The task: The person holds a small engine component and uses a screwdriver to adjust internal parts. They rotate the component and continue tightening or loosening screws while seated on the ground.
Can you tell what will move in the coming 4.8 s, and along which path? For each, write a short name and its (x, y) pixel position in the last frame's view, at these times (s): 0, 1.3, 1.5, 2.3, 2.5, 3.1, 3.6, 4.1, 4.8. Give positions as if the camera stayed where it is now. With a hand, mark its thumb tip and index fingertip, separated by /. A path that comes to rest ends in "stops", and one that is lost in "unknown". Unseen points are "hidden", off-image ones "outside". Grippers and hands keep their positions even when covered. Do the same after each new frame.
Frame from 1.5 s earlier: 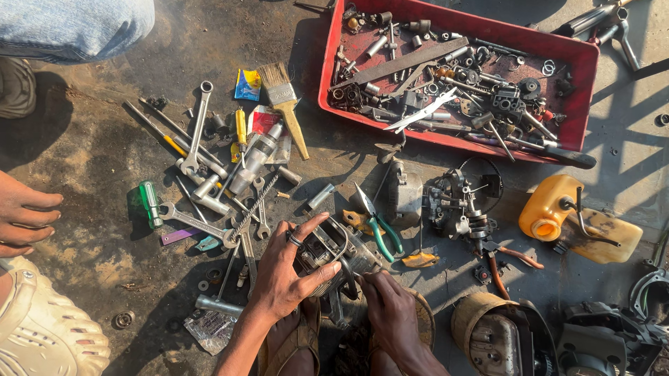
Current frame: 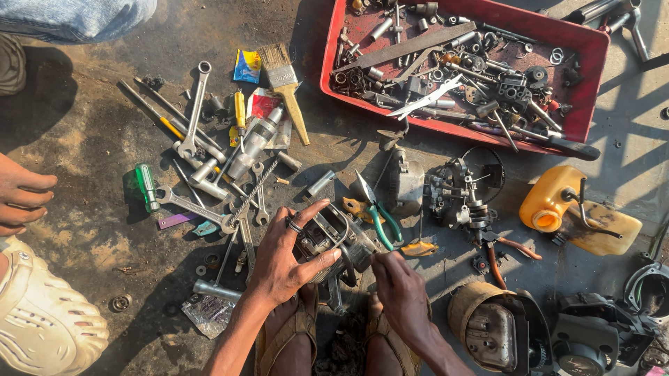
small thin screwdriver: (371, 253) (357, 265) (359, 266) (360, 265) (371, 259) (379, 278) (372, 302) hidden hidden
right hand: (369, 268)/(368, 266) (364, 274)/(365, 269) (363, 273)/(366, 271) (363, 273)/(366, 270) (367, 269)/(369, 268) (373, 281)/(376, 276) (370, 306)/(371, 295) outside/(357, 370) outside/(388, 372)

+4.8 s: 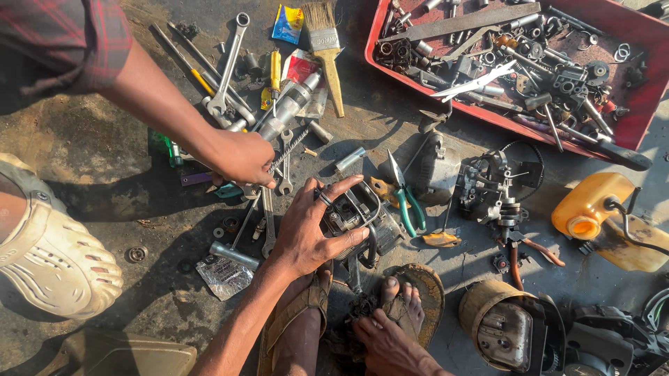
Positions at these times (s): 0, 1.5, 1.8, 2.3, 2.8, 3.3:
right hand: (377, 360)/(390, 354) (393, 262)/(394, 252) (403, 255)/(405, 245) (386, 258)/(386, 247) (391, 255)/(391, 246) (402, 271)/(395, 273)

